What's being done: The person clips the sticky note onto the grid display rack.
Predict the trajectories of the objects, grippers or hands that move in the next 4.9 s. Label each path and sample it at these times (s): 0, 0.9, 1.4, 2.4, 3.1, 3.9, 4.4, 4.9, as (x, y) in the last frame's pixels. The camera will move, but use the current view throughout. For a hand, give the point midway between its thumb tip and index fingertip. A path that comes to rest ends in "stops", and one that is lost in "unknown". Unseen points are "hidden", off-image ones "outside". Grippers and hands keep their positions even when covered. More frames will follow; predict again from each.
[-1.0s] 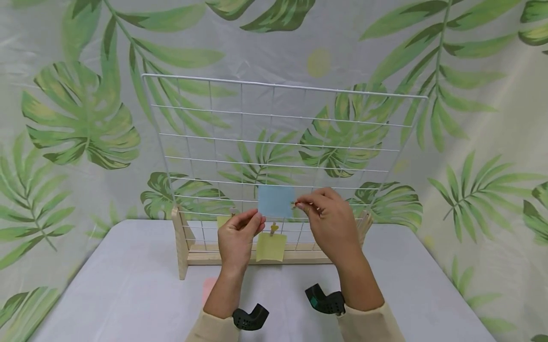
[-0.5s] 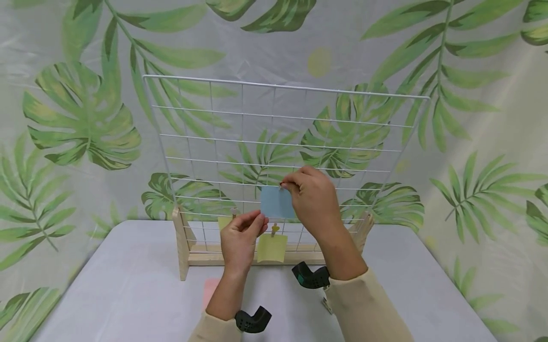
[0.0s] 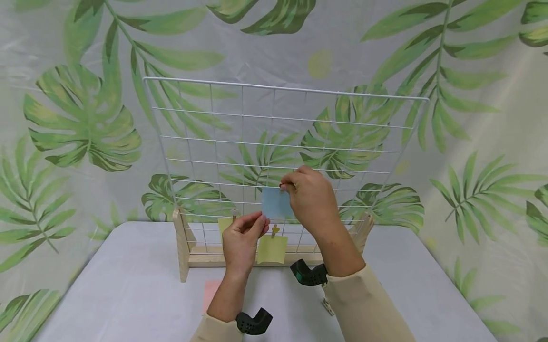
pink sticky note: (211, 292) (211, 292) (211, 292) (211, 292) (220, 314) (233, 297) (237, 263) (232, 231)
left hand: (268, 215) (260, 214) (238, 221) (220, 288) (219, 285) (230, 267) (226, 249) (219, 234)
right hand: (284, 186) (303, 210) (330, 265) (330, 303) (324, 304) (326, 306) (330, 305) (332, 306)

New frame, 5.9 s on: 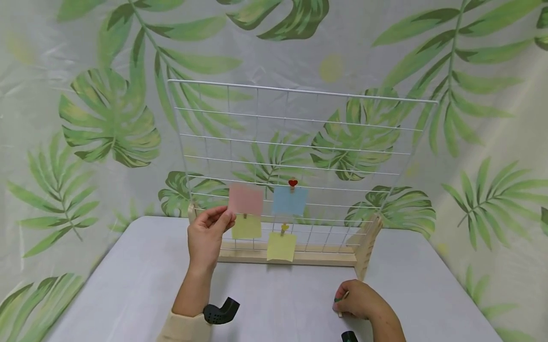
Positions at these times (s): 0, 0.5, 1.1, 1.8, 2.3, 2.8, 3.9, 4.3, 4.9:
green heart clothespin: (339, 303) (337, 303) (330, 272) (295, 229) (257, 179) (250, 176) stops
right hand: (339, 303) (339, 302) (330, 270) (299, 229) (260, 180) (253, 176) (249, 175) (251, 174) (260, 178)

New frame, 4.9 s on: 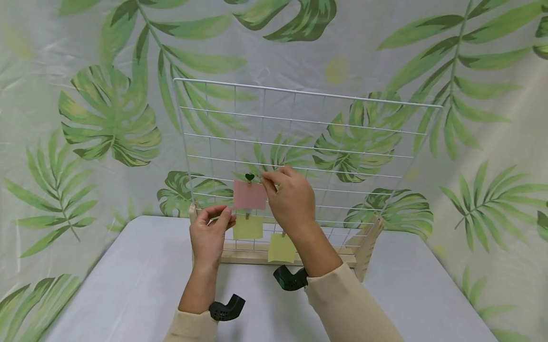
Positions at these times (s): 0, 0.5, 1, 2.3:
left hand: (233, 207) (234, 207) (236, 210) (263, 260)
right hand: (265, 179) (283, 211) (303, 250) (329, 281)

